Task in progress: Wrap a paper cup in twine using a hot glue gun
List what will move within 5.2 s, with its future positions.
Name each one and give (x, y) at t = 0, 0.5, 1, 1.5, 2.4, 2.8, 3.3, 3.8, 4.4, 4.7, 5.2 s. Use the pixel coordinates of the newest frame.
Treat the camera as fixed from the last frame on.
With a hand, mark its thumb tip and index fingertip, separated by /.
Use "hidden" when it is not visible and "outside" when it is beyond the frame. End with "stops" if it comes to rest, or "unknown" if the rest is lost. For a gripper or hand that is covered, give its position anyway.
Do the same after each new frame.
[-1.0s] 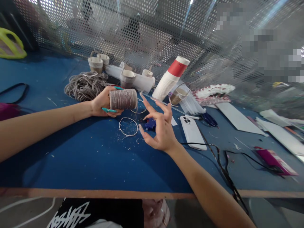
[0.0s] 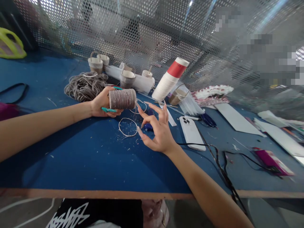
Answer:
twine-wrapped paper cup: (123, 99) (123, 99) (122, 98) (123, 98) (123, 99) (122, 98) (131, 104) (127, 104) (129, 107) stops
left hand: (121, 90)/(128, 104) (120, 89)/(128, 104) (119, 88)/(125, 105) (120, 89)/(124, 106) (119, 90)/(128, 107) (119, 89)/(117, 104) (125, 106)/(133, 108) (132, 115)/(133, 102) (130, 115)/(135, 107) (128, 117)/(134, 107) (118, 105)/(132, 107)
right hand: (141, 130)/(142, 126) (143, 129)/(143, 124) (139, 129)/(137, 124) (138, 128)/(136, 120) (136, 129)/(135, 121) (138, 130)/(134, 123) (130, 133)/(150, 103) (131, 135)/(145, 105) (135, 132)/(146, 105) (139, 139)/(140, 116) (156, 132)/(160, 123)

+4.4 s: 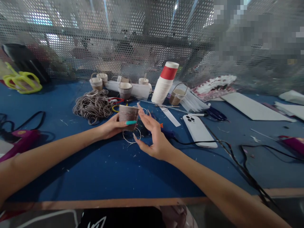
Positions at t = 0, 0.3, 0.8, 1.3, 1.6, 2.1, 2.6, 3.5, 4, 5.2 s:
blue hot glue gun: (164, 132) (164, 132) (156, 129) (159, 116) (166, 109) (170, 116) (163, 119) (163, 118) (165, 117) (159, 118)
left hand: (130, 124)/(135, 115) (129, 125)/(134, 116) (118, 116)/(132, 115) (117, 112)/(131, 115) (122, 118)/(127, 115) (131, 130)/(132, 115) (132, 130)/(133, 116) (131, 128)/(132, 114) (130, 128)/(131, 115) (127, 117)/(129, 113)
right hand: (137, 139)/(141, 113) (141, 145)/(136, 124) (161, 136)/(163, 126) (154, 123)/(157, 117) (155, 113)/(161, 116) (152, 119)/(164, 134) (147, 124)/(161, 138) (150, 124)/(161, 135) (151, 124)/(164, 136) (149, 123)/(163, 113)

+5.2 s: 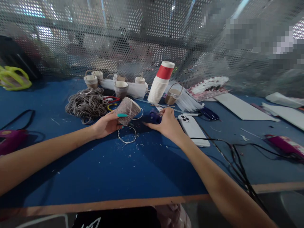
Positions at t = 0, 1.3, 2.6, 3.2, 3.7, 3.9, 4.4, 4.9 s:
twine-wrapped paper cup: (127, 111) (126, 116) stops
blue hot glue gun: (155, 117) (149, 121) stops
left hand: (122, 116)/(124, 112) (120, 109)/(122, 109) (120, 106)/(122, 109) (119, 105)/(121, 108) stops
right hand: (145, 122)/(159, 113) (153, 127)/(147, 121) (153, 131)/(150, 129) (147, 137)/(141, 135) (150, 139)/(143, 136) (149, 139)/(146, 136) (148, 138)/(138, 135) (146, 138)/(143, 134)

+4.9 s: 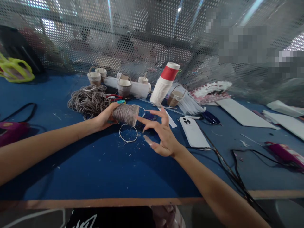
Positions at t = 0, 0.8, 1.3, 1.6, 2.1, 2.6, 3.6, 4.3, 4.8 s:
twine-wrapped paper cup: (126, 114) (126, 113) (126, 113) (125, 112) (125, 112) (127, 114) hidden (123, 108) (117, 103)
right hand: (149, 138)/(145, 134) (146, 136)/(143, 133) (139, 139)/(141, 138) (142, 141)/(140, 140) (138, 141)/(134, 135) (138, 138)/(137, 133) (136, 135)/(138, 134) (133, 135)/(135, 133) (149, 132)/(150, 140)

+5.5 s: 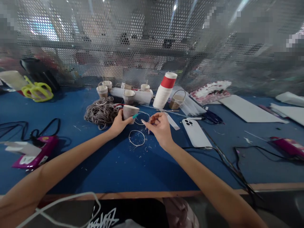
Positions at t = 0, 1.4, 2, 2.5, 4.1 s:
twine-wrapped paper cup: (130, 114) (138, 112) (133, 115) stops
left hand: (134, 117)/(128, 111) (139, 119)/(133, 106) (126, 99)/(123, 104) (125, 99)/(122, 105) (124, 107)/(121, 113)
right hand: (144, 122)/(154, 118) (141, 98)/(143, 97) (132, 96)/(129, 96) (136, 96)/(127, 97) (131, 124)/(127, 105)

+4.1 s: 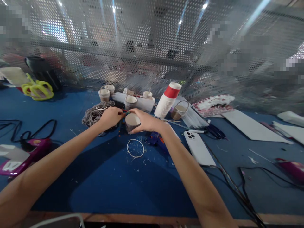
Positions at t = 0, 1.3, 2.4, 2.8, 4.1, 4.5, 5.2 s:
twine-wrapped paper cup: (133, 123) (134, 111) (136, 111) (131, 106) (132, 115) (132, 114) (138, 124)
left hand: (124, 114)/(121, 119) (137, 122)/(134, 114) (139, 126)/(136, 109) (136, 121)/(133, 106) (132, 127)/(137, 111) (135, 126)/(135, 110) (138, 133)/(135, 116)

